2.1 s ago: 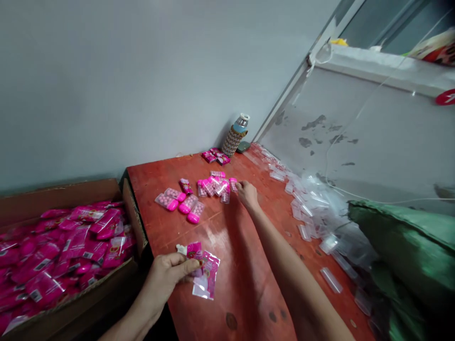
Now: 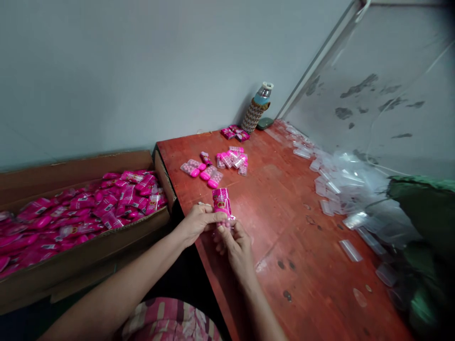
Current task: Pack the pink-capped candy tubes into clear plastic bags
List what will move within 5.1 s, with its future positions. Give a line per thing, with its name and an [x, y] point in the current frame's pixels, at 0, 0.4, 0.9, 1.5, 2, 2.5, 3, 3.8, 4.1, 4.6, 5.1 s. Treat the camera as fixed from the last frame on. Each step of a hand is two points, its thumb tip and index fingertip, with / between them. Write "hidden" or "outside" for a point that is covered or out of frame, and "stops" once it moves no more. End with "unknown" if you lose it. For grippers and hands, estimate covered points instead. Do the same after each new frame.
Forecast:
pink printed plastic bag: [222, 203] [218, 202] [216, 206] [217, 213] [145, 188] hidden hidden hidden hidden hidden hidden
pink printed plastic bag: hidden hidden hidden hidden [225, 225] [225, 225] [227, 225] [210, 216] [194, 209] [186, 200] [198, 203]
pink-capped candy tube: [224, 216] [221, 215] [218, 217] [217, 218] [146, 188] hidden hidden hidden hidden hidden hidden
pink-capped candy tube: [215, 180] [215, 180] [215, 180] [215, 180] [215, 180] [215, 180] [215, 180] [215, 180] [211, 181] [219, 195] [211, 218]
left hand: [227, 215]/[226, 220] [225, 212]/[223, 217] [222, 216]/[223, 223] [222, 223]/[222, 234] [166, 193]/[172, 191] [225, 228]/[231, 221] [225, 227]/[229, 221] [209, 216]/[205, 227] [197, 210]/[195, 217] [185, 197]/[186, 199] [201, 202]/[202, 205]
right hand: [223, 226]/[222, 227] [224, 228]/[225, 226] [225, 231]/[223, 231] [225, 229]/[226, 231] [243, 223]/[241, 229] [248, 229]/[245, 237] [244, 231]/[242, 238] [220, 196]/[218, 194] [220, 181]/[212, 178] [216, 201]/[221, 208] [208, 226]/[207, 231]

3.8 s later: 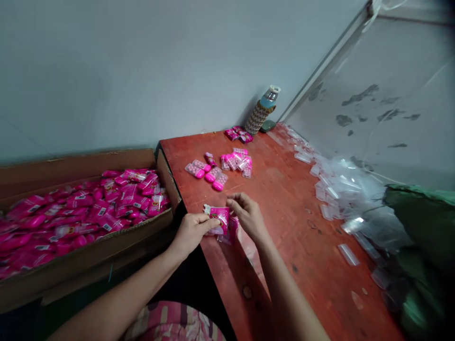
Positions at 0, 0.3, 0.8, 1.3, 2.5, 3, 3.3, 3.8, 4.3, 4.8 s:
pink printed plastic bag: [218, 220] [203, 212] [193, 203] [207, 206] [216, 208] [215, 217] [161, 189] hidden hidden hidden
pink printed plastic bag: hidden hidden hidden hidden hidden hidden [230, 229] [230, 229] [233, 230] [238, 220]
pink-capped candy tube: [220, 182] [217, 183] [227, 198] [219, 221] [220, 221] [217, 223] [161, 190] hidden hidden hidden
left hand: [218, 220]/[214, 231] [206, 213]/[204, 220] [193, 200]/[193, 201] [210, 206]/[210, 208] [224, 220]/[222, 228] [222, 229]/[219, 239] [167, 199]/[187, 199] [215, 221]/[217, 209] [230, 228]/[233, 223] [237, 224]/[238, 226]
right hand: [228, 199]/[226, 197] [226, 184]/[218, 179] [224, 204]/[229, 211] [217, 230]/[215, 235] [218, 232]/[218, 239] [222, 235]/[221, 233] [235, 229]/[232, 233] [248, 232]/[244, 239] [253, 233]/[248, 237] [241, 222]/[243, 213]

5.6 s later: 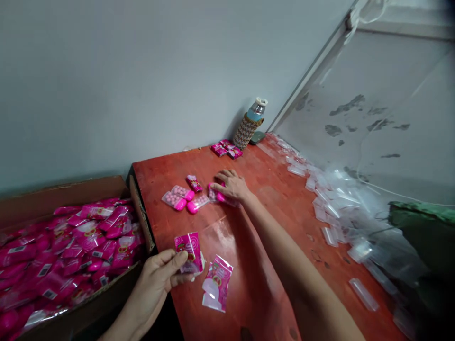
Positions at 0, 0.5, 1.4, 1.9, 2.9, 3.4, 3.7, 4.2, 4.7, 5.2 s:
pink printed plastic bag: [188, 253] [170, 265] [134, 275] [135, 279] [161, 276] [155, 271] [166, 276] [171, 284] [178, 282] [187, 299]
pink-capped candy tube: hidden hidden hidden hidden [216, 234] [196, 278] [190, 294] [188, 298] [190, 291] [193, 296]
left hand: [189, 254]/[191, 262] [174, 264]/[177, 268] [142, 271]/[143, 272] [140, 278]/[140, 279] [163, 270]/[163, 270] [160, 262]/[162, 260] [170, 264]/[173, 267] [176, 273]/[181, 274] [187, 288]/[186, 295] [197, 317]/outside
right hand: [211, 186]/[214, 179] [208, 215]/[208, 198] [190, 197]/[193, 186] [187, 187]/[191, 168] [220, 240]/[227, 238] [198, 292]/[200, 307] [189, 315]/[190, 327] [187, 317]/[189, 331] [189, 316]/[190, 326] [194, 317]/[192, 329]

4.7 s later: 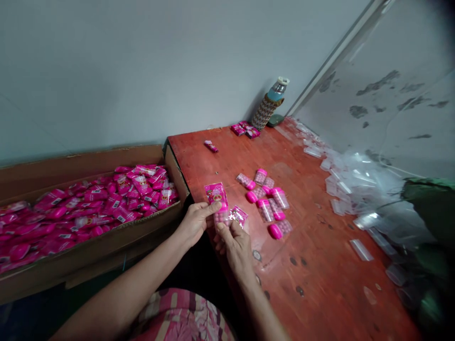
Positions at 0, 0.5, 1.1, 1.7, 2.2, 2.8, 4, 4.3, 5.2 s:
pink printed plastic bag: [216, 197] [223, 204] [181, 187] hidden hidden hidden hidden hidden hidden
pink printed plastic bag: hidden hidden [238, 216] [239, 220] [247, 216] [226, 212] [230, 206] [233, 207] [236, 209]
pink-capped candy tube: [220, 212] [224, 211] [181, 187] hidden hidden hidden hidden hidden hidden
left hand: [221, 204]/[219, 211] [229, 217]/[229, 231] [182, 199]/[195, 201] [237, 223]/[240, 214] [242, 227]/[244, 210] [224, 215]/[224, 216] [234, 210]/[233, 216] [234, 210]/[233, 217] [241, 222]/[239, 232]
right hand: [221, 223]/[220, 232] [224, 224]/[222, 232] [222, 223]/[221, 227] [256, 228]/[251, 233] [253, 219]/[258, 211] [250, 220]/[252, 214] unknown

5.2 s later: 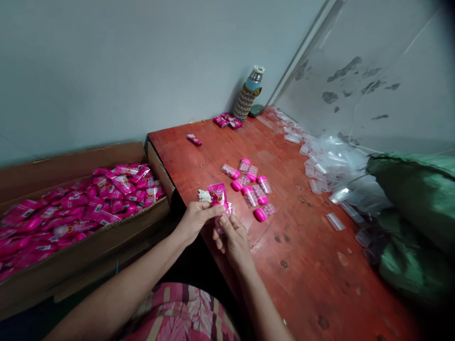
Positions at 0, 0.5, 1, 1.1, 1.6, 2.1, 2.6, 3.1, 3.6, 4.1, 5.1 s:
pink printed plastic bag: hidden hidden [223, 214] [223, 214] [229, 208] [224, 219] [222, 212] [225, 206] [228, 204] [233, 208] hidden
pink-capped candy tube: [264, 212] [264, 212] [264, 212] [264, 212] [264, 212] [264, 212] [266, 221] [235, 227] [231, 220] [233, 216] hidden
left hand: [224, 208]/[223, 219] [221, 210]/[218, 221] [165, 186]/[179, 180] [210, 210]/[211, 197] [224, 219]/[231, 211] [224, 220]/[221, 223] [220, 207]/[218, 209] [224, 204]/[223, 205] [233, 211]/[231, 211] [237, 218]/[235, 228] [224, 218]/[227, 208]
right hand: [222, 217]/[218, 225] [224, 220]/[222, 218] [241, 211]/[238, 218] [244, 213]/[240, 219] [239, 213]/[242, 209] [250, 211]/[246, 206] [267, 224]/[268, 222] [235, 232]/[234, 230] [231, 229]/[230, 229] [235, 227]/[235, 227] [242, 222]/[241, 227]

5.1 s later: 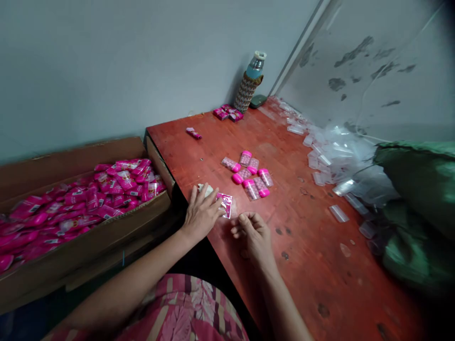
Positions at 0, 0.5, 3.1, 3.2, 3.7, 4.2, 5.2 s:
pink printed plastic bag: [224, 205] [231, 201] hidden [208, 192] [209, 191] [211, 192] [216, 189]
pink-capped candy tube: [252, 189] [252, 189] hidden [249, 202] [245, 203] [238, 208] [223, 209]
right hand: [242, 215]/[241, 220] [240, 204]/[243, 199] [239, 210]/[238, 197] [255, 203]/[254, 192] [241, 207]/[245, 214] [242, 216]/[246, 210] [224, 217]/[220, 223]

